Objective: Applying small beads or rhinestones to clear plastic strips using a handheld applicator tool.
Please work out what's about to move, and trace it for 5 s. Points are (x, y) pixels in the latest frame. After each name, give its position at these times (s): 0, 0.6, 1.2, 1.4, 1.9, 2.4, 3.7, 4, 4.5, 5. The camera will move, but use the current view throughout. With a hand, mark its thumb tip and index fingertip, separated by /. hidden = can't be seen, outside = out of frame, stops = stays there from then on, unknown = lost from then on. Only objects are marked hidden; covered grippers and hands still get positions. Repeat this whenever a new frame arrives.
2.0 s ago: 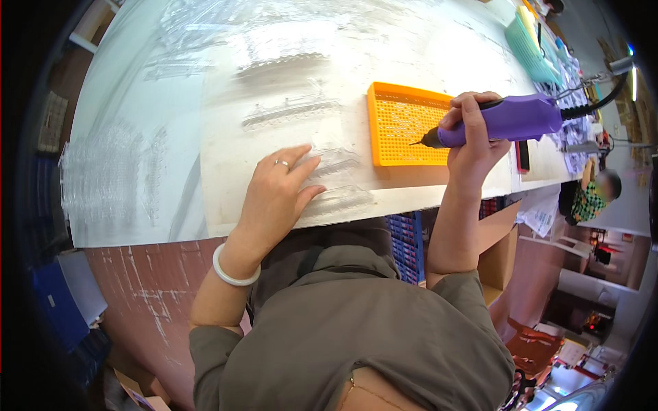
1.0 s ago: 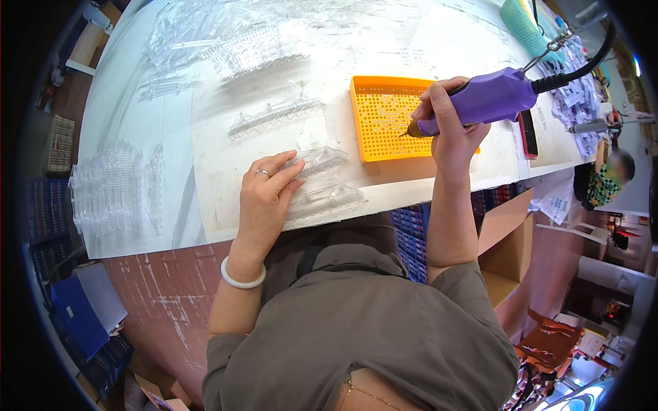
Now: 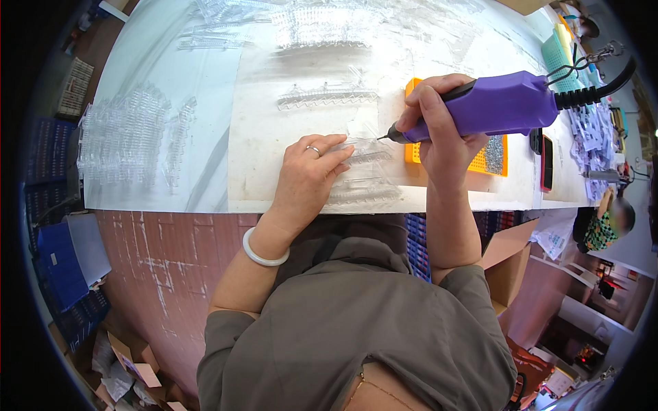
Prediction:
purple electric applicator tool: (481, 108) (478, 104) (452, 93) (475, 99) (535, 155) (531, 154) (488, 127) (463, 124) (449, 125) (427, 102)
left hand: (343, 167)/(349, 150) (343, 168)/(349, 149) (343, 168)/(351, 149) (343, 167)/(352, 150) (332, 182)/(345, 155) unknown
right hand: (423, 95)/(429, 90) (421, 90)/(425, 87) (384, 97)/(388, 98) (407, 96)/(414, 82) (507, 130)/(510, 129) (500, 128)/(504, 128) (434, 110)/(456, 98) (403, 111)/(419, 101) (392, 116)/(412, 99) (357, 93)/(367, 92)

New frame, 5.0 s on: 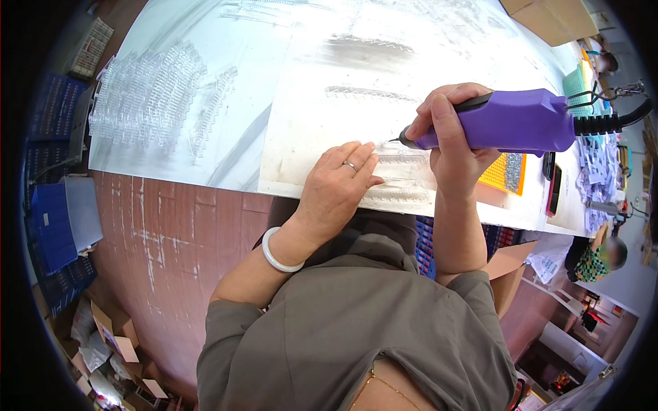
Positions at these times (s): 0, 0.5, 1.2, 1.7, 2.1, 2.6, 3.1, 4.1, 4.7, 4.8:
purple electric applicator tool: (493, 121) (483, 119) (554, 146) (549, 170) (546, 170) (544, 170) (558, 182) (459, 96) (440, 87) (498, 106)
left hand: (375, 181)/(375, 157) (373, 179)/(374, 157) (371, 182)/(375, 160) (373, 183)/(377, 155) (371, 185)/(376, 154) (373, 185)/(377, 153) (373, 190)/(374, 158) (383, 195)/(381, 156) stops
right hand: (434, 99)/(444, 100) (420, 101)/(431, 101) (509, 117)/(520, 106) (522, 144)/(524, 143) (519, 144)/(522, 145) (517, 145)/(520, 145) (543, 152)/(550, 153) (388, 91)/(400, 83) (366, 95)/(375, 81) (422, 91)/(435, 74)

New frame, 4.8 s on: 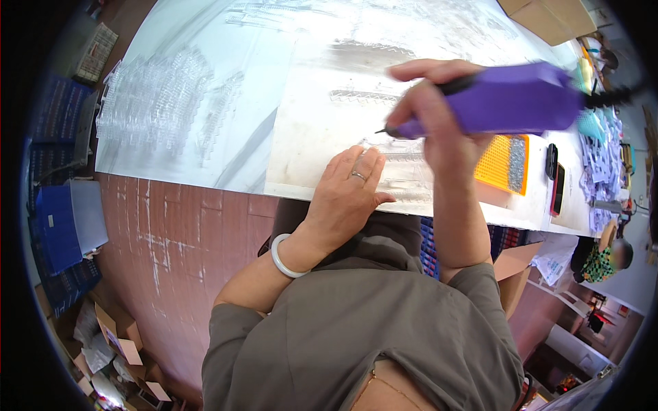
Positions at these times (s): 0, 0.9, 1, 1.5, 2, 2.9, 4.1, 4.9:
purple electric applicator tool: (491, 102) (548, 169) (549, 169) (545, 170) (562, 187) (521, 172) (557, 172) (548, 174)
clear plastic strip: (389, 154) (374, 131) stops
clear plastic strip: (391, 189) (383, 170) (383, 169) (386, 169) (389, 170) (393, 172) (386, 172) hidden
left hand: (386, 196)/(383, 159) (382, 184)/(395, 172) (382, 183)/(395, 171) (385, 187)/(400, 172) (385, 186)/(400, 173) (379, 187)/(399, 170) (370, 190)/(391, 175) unknown
right hand: (417, 90)/(428, 74) (517, 146)/(522, 143) (519, 145)/(522, 146) (511, 148)/(514, 150) (542, 157)/(546, 156) (473, 148)/(484, 150) (530, 146)/(532, 145) (520, 149)/(522, 150)

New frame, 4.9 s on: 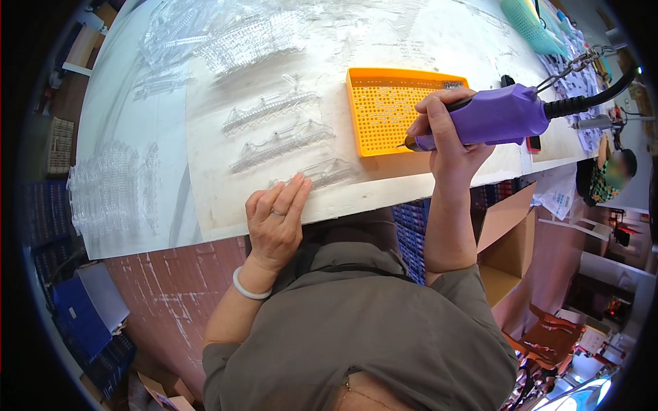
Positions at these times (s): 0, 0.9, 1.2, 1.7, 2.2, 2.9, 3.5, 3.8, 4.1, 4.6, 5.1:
purple electric applicator tool: (483, 118) (400, 153) (356, 153) (356, 159) (357, 160) (347, 165) (337, 143) (333, 137) (367, 133) (494, 122) (491, 124)
right hand: (432, 102)/(435, 103) (334, 139)/(352, 130) (290, 154)/(305, 153) (300, 158)/(303, 143) (299, 159)/(302, 143) (285, 161)/(295, 161) (280, 152)/(282, 140) (271, 157)/(276, 155) (296, 142)/(302, 113) (452, 101)/(456, 98) (443, 104)/(449, 101)

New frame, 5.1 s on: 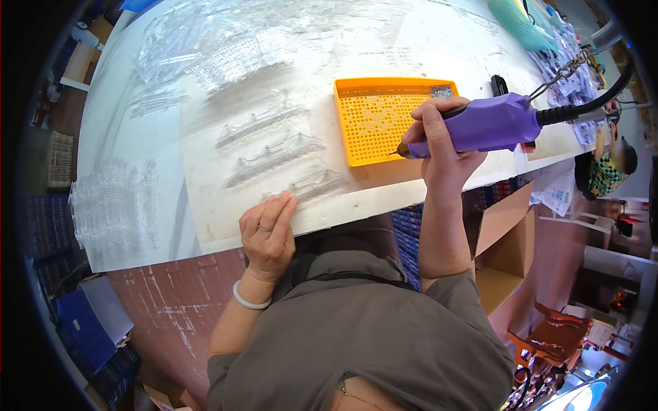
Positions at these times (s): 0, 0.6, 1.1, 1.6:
purple electric applicator tool: (475, 126) (472, 126) (451, 129) (468, 114)
right hand: (426, 110)/(432, 107) (424, 113)/(431, 112) (401, 105)/(413, 94) (427, 96)/(431, 92)

